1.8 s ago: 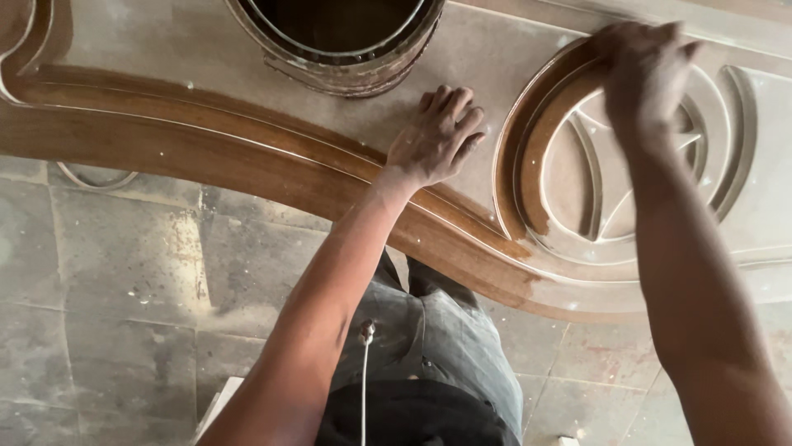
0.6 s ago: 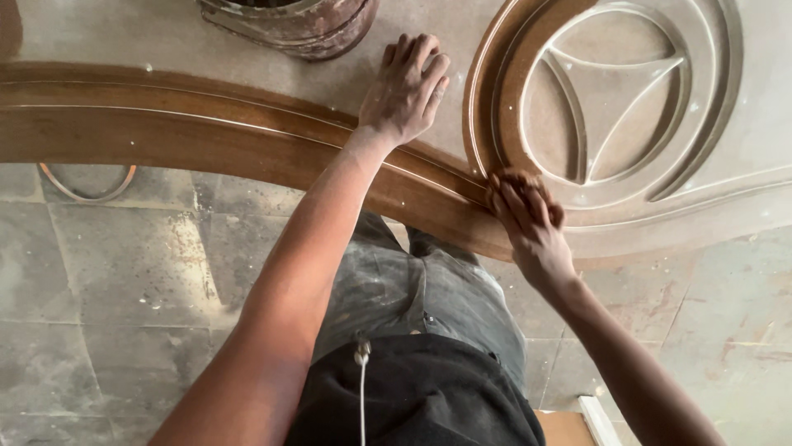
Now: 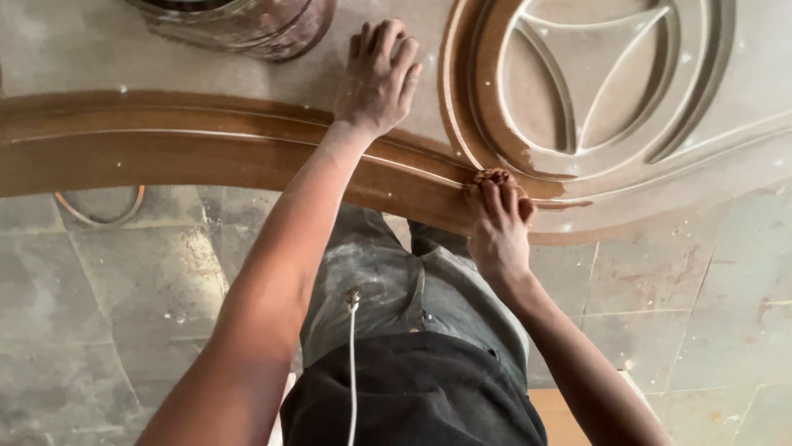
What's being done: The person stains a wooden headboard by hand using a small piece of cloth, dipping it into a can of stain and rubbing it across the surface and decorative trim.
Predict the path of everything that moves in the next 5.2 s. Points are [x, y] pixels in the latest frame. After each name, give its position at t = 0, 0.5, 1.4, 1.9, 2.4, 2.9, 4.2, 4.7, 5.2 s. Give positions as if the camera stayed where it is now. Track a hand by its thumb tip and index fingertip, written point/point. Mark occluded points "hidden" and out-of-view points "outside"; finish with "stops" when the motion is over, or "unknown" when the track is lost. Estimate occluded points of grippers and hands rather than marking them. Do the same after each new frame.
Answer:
stain-soaked brown cloth: [496, 185] [637, 184] [620, 182] [529, 172] [527, 189] [633, 184] [510, 232] [553, 211] [507, 142]
left hand: [418, 63]/[408, 53] [420, 67]/[409, 55] [420, 68]/[409, 58] [420, 67]/[407, 56] [424, 65]/[408, 58] [412, 60]/[398, 55] [421, 117]/[416, 75] [319, 185]/[320, 173] [364, 178]/[364, 162]
right hand: [488, 225]/[477, 182] [642, 201]/[624, 180] [612, 193]/[599, 178] [536, 212]/[521, 163] [538, 206]/[504, 177] [634, 208]/[612, 172] [516, 259]/[480, 235] [557, 233]/[596, 185] [507, 162]/[523, 102]

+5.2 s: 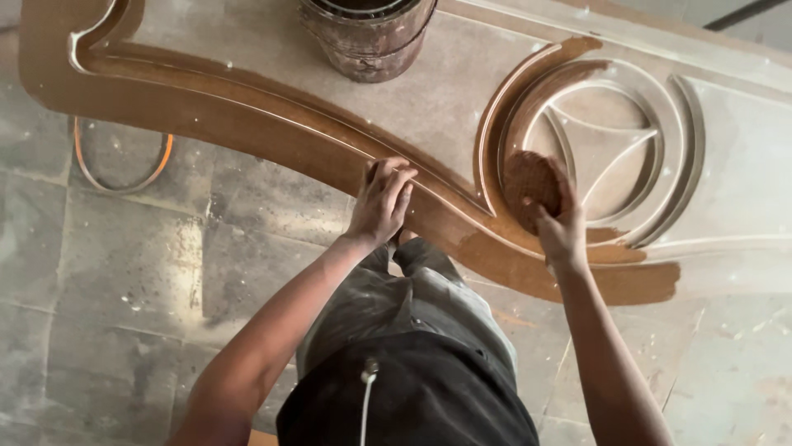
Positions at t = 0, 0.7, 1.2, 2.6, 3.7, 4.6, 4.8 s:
stain-soaked brown cloth: [532, 188] [589, 133] outside outside outside outside [513, 10]
metal can of stain: [368, 30] [368, 30] outside outside [736, 138] [671, 169] [671, 169]
left hand: [410, 184]/[414, 171] [359, 100]/[345, 82] outside [413, 62]/[404, 28] [701, 176]/[709, 159] [326, 10]/outside outside
right hand: [529, 205]/[551, 160] [617, 140]/[595, 110] outside [462, 28]/outside outside [400, 6]/outside [501, 27]/[488, 2]

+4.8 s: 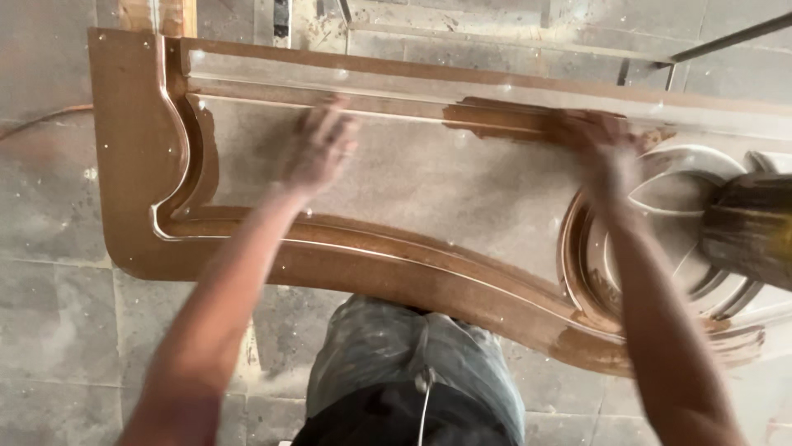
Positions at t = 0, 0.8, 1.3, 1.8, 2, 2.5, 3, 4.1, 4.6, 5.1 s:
stain-soaked brown cloth: [592, 129] [364, 105] [384, 116] [320, 105] [363, 107] [197, 93] [176, 84] [616, 119] [260, 71] [253, 91]
left hand: [351, 131]/[354, 122] [251, 119]/[245, 103] [198, 136]/[186, 111] [166, 133]/[153, 108] [162, 132]/[148, 108] [151, 142]/[124, 112] [178, 123]/[138, 100] [250, 149]/[244, 123] [204, 139]/[186, 121] [180, 141]/[159, 121]
right hand: [578, 143]/[563, 120] [367, 129]/[342, 107] [386, 120]/[381, 92] [324, 127]/[293, 99] [361, 123]/[346, 100] [205, 120]/[172, 92] [181, 106]/[143, 86] [617, 124]/[613, 109] [260, 90]/[217, 57] [278, 114]/[228, 95]

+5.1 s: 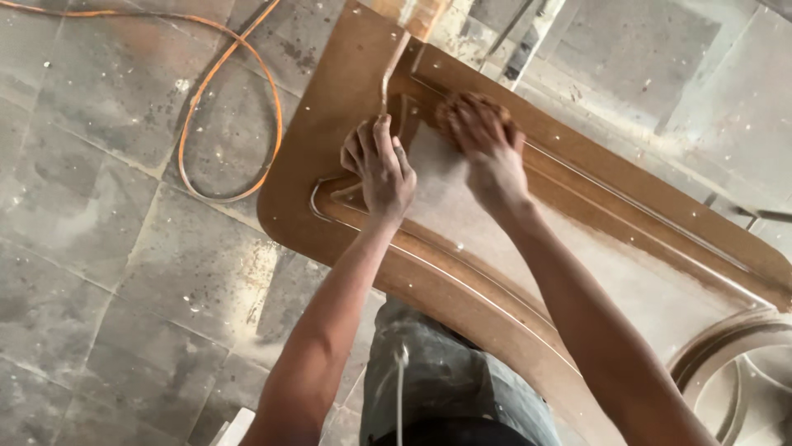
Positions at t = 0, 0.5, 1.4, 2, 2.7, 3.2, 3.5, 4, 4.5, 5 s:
stain-soaked brown cloth: [476, 119] [421, 85] [617, 344] [733, 306] [633, 359] [424, 188] [641, 318] [484, 192] [640, 259] [658, 267]
left hand: [396, 138]/[389, 114] [360, 147]/[351, 127] [429, 193]/[438, 176] [507, 277]/[524, 264] [401, 217]/[409, 199] [372, 170]/[368, 142] [403, 177]/[404, 153] [386, 167]/[383, 142] [435, 177]/[436, 152] [423, 203]/[428, 183]
right hand: [484, 147]/[452, 113] [412, 121]/[397, 80] [586, 371]/[618, 335] [720, 331]/[751, 291] [597, 355]/[637, 329] [412, 220]/[405, 175] [625, 335]/[647, 284] [458, 210]/[470, 188] [646, 263]/[637, 270] [623, 257]/[673, 252]

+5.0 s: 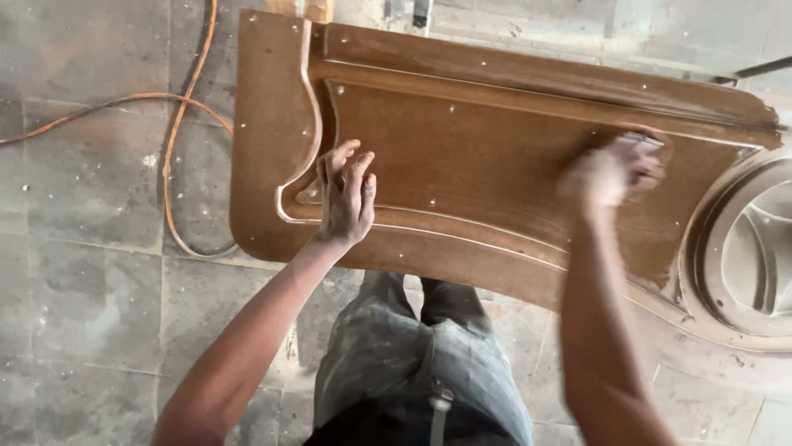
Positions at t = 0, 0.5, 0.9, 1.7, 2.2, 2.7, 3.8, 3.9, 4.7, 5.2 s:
stain-soaked brown cloth: [637, 159] [365, 188] [600, 252] outside outside outside outside outside outside outside
left hand: [373, 173]/[371, 152] [314, 158]/[315, 134] [435, 167]/[446, 147] [703, 299]/[723, 283] outside outside outside outside outside outside
right hand: [602, 163]/[646, 139] [350, 214]/[335, 170] [576, 281]/[589, 235] outside outside outside outside outside outside outside

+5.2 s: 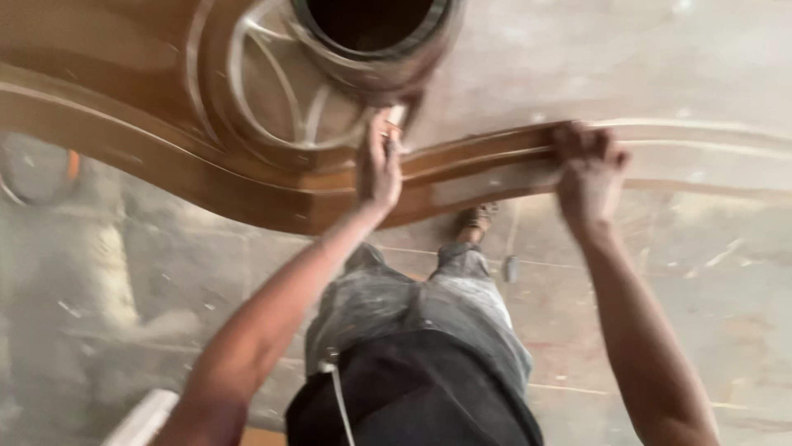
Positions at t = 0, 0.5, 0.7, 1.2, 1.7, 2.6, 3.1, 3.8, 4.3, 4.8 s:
stain-soaked brown cloth: [584, 142] [649, 141] [478, 151] [468, 151] outside outside outside outside outside outside
left hand: [392, 129]/[392, 111] [488, 171]/[483, 152] [422, 163]/[424, 150] [331, 177]/[327, 157] [614, 143]/[611, 120] [732, 158]/[730, 140] [767, 167]/[771, 149] [755, 168]/[757, 142] [730, 165]/[729, 143] [728, 170]/[728, 147]
right hand: [577, 167]/[559, 132] [648, 163]/[638, 114] [478, 180]/[456, 150] [471, 178]/[437, 160] outside outside outside outside outside outside

